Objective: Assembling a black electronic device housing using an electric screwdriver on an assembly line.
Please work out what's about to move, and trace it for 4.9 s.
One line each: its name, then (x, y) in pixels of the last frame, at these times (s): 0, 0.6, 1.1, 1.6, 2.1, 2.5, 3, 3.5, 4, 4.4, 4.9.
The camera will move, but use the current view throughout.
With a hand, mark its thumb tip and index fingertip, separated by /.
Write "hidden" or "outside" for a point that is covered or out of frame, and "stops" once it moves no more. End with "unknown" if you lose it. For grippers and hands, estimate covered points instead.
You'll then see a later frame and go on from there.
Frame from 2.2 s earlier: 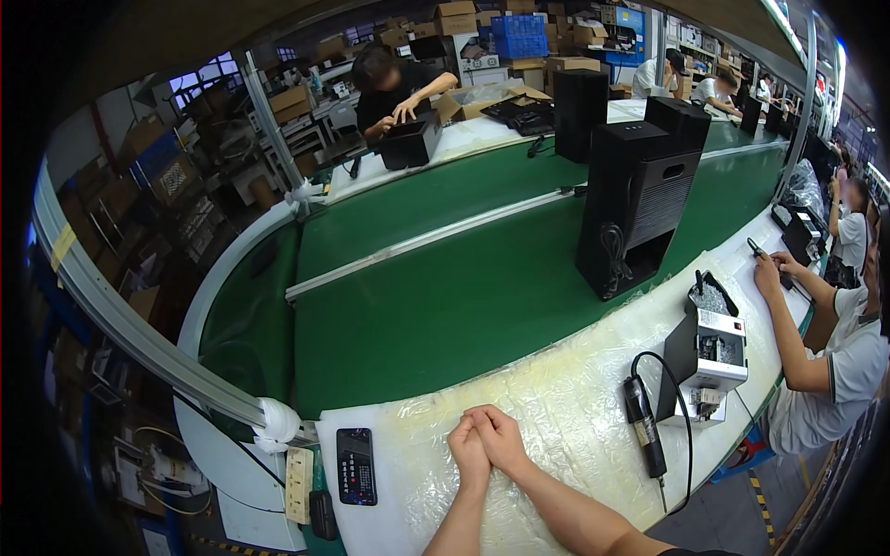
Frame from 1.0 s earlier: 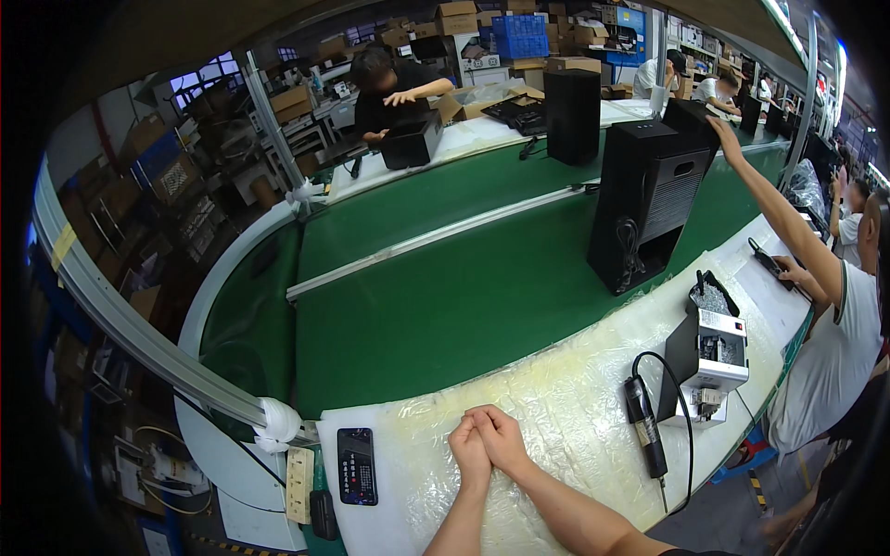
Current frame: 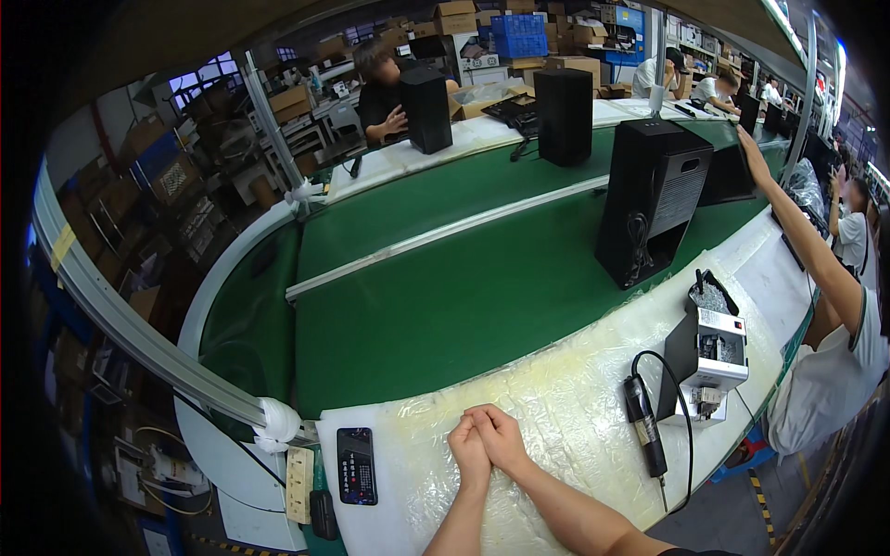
black device housing: (427, 110) (427, 110) (427, 110) (427, 110) (427, 110) (427, 110) (549, 183) (530, 273) (445, 474) (443, 507) (479, 542)
corded electric screwdriver: (645, 427) (645, 427) (645, 427) (645, 427) (645, 427) (645, 427) (645, 427) (645, 427) (645, 427) (641, 412) (642, 450)
left hand: (480, 420)/(491, 424) (480, 420)/(491, 424) (480, 420)/(490, 423) (476, 417)/(485, 417) (478, 385)/(485, 387) (484, 158)/(478, 124) (543, 167)/(529, 142) (503, 207)/(485, 245) (290, 481)/(323, 483) (301, 506)/(324, 520) (470, 492)/(460, 467)

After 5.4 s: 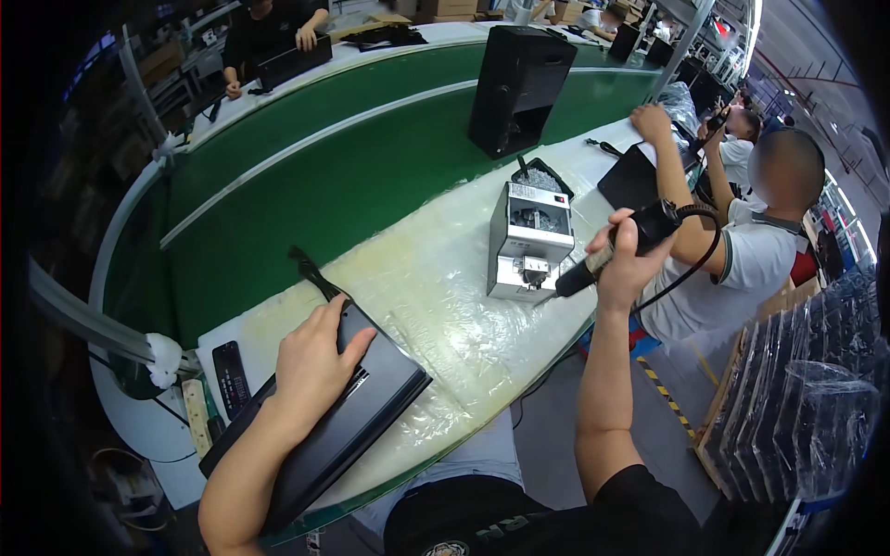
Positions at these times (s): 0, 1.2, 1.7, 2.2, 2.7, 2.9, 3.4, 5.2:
black device housing: (331, 406) (343, 418) (336, 414) (322, 411) (332, 414) (331, 416) (336, 429) (347, 318)
corded electric screwdriver: (616, 247) (281, 199) (277, 193) (607, 212) (545, 250) (353, 285) (104, 393) (594, 176)
left hand: (368, 334)/(341, 299) (378, 329)/(348, 305) (376, 329)/(346, 312) (266, 418)/(252, 394) (280, 414)/(260, 397) (281, 417)/(261, 401) (285, 415)/(263, 405) (367, 248)/(325, 183)
right hand: (624, 218)/(648, 210) (264, 197)/(301, 126) (239, 219)/(293, 111) (599, 182)/(628, 177) (569, 199)/(593, 160) (373, 216)/(391, 35) (113, 392)/(95, 254) (588, 153)/(610, 141)

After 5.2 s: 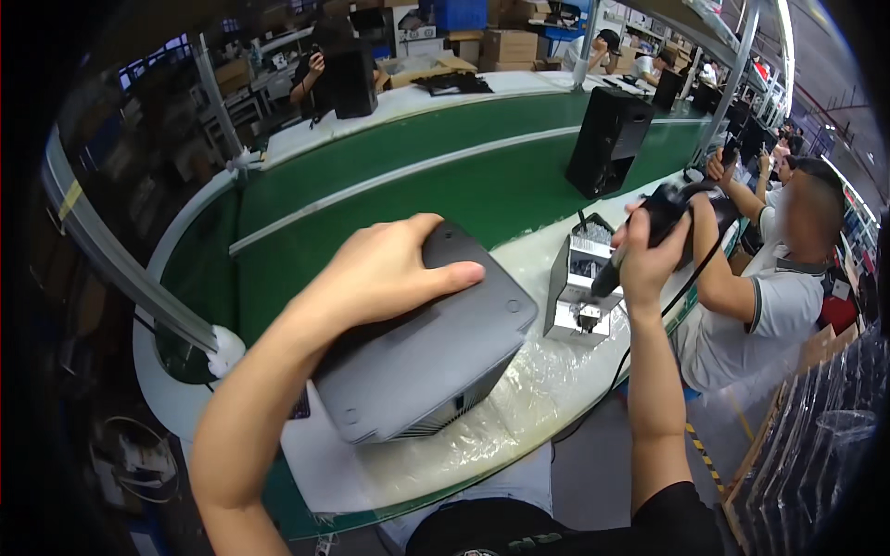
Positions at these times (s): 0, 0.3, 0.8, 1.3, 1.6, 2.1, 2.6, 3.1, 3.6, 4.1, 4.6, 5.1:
black device housing: (421, 341) (435, 330) (433, 332) (432, 331) (434, 332) (428, 322) (433, 320) (434, 338) (449, 346) (447, 349) (437, 351) (440, 336)
corded electric screwdriver: (640, 234) (643, 63) (520, 55) (510, 60) (477, 57) (655, 78) (633, 278) (646, 247) (420, 194) (401, 193) (391, 194) (643, 275)
left hand: (463, 280)/(425, 224) (491, 277)/(453, 227) (491, 276)/(457, 237) (493, 277)/(451, 230) (494, 281)/(450, 233) (421, 239)/(417, 230) (298, 284)/(334, 294) (435, 265)/(430, 251) (439, 320)/(423, 295) (439, 322)/(419, 298) (430, 321)/(413, 298) (374, 417)/(349, 393)
right hand: (635, 214)/(653, 203) outside outside outside outside (692, 9)/(656, 12) (625, 258)/(650, 247) (673, 192)/(673, 161) (400, 150)/(426, 136) (377, 170)/(395, 156) (360, 169)/(385, 138) (641, 251)/(665, 243)

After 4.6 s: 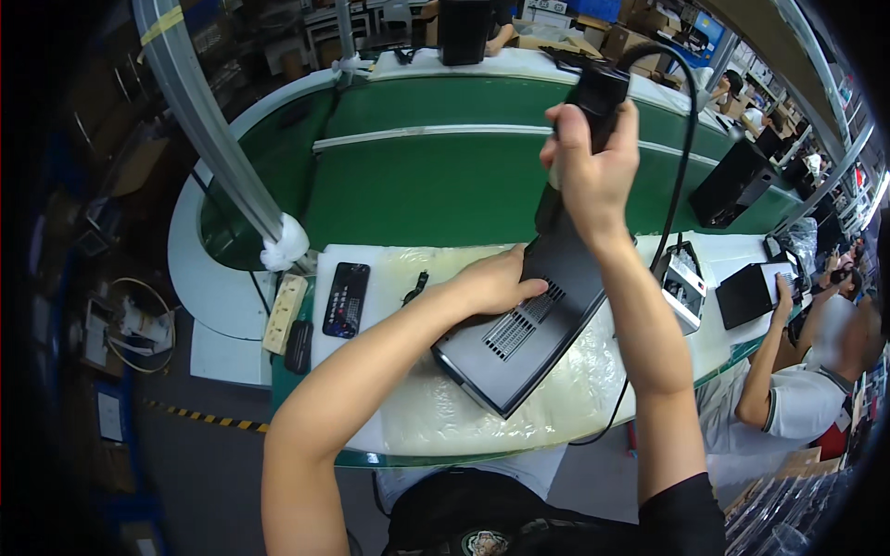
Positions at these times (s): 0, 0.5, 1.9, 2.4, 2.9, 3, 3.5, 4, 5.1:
black device housing: (528, 317) (535, 303) (516, 350) (520, 338) (546, 305) (538, 304) (536, 308) (505, 364) (518, 284)
corded electric screwdriver: (580, 146) (733, 318) (506, 226) (603, 206) (723, 320) (717, 316) (647, 268) (495, 244) (681, 336)
left hand: (536, 285)/(520, 255) (442, 365)/(422, 331) (481, 352)/(460, 322) (472, 347)/(454, 318) (455, 348)/(444, 318) (450, 348)/(438, 319) (473, 350)/(457, 318) (478, 351)/(459, 321) (383, 297)/(428, 294)
right hand: (563, 108)/(589, 91) (740, 296)/(759, 297) (484, 240)/(543, 125) (620, 195)/(643, 118) (728, 299)/(746, 303) (723, 295)/(740, 300) (754, 267)/(713, 147) (469, 261)/(542, 131) (722, 314)/(696, 269)

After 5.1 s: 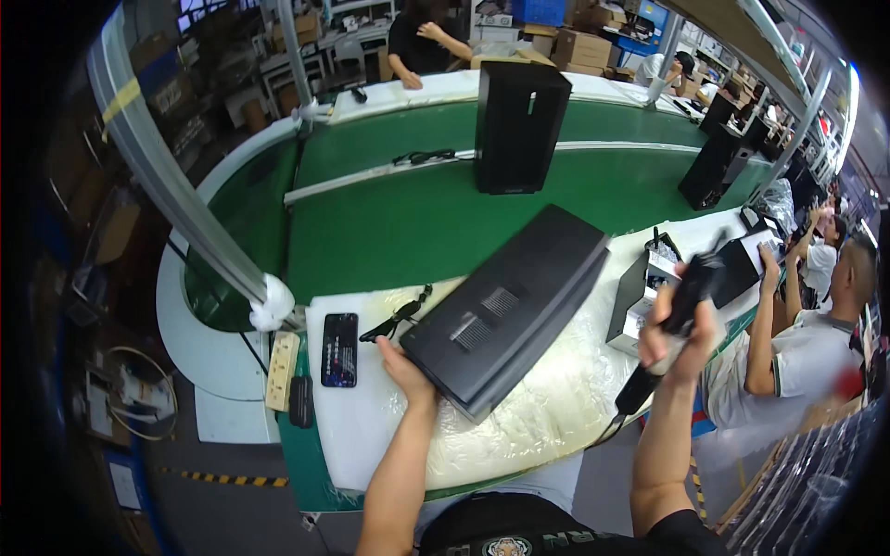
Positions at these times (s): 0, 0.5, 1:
black device housing: (505, 309) (445, 230) (470, 158)
corded electric screwdriver: (670, 334) (560, 385) (557, 382)
left hand: (376, 341)/(419, 332) (417, 267)/(427, 247) (444, 113)/(442, 121)
right hand: (708, 305)/(676, 267) (565, 356)/(538, 353) (558, 351)/(532, 348)

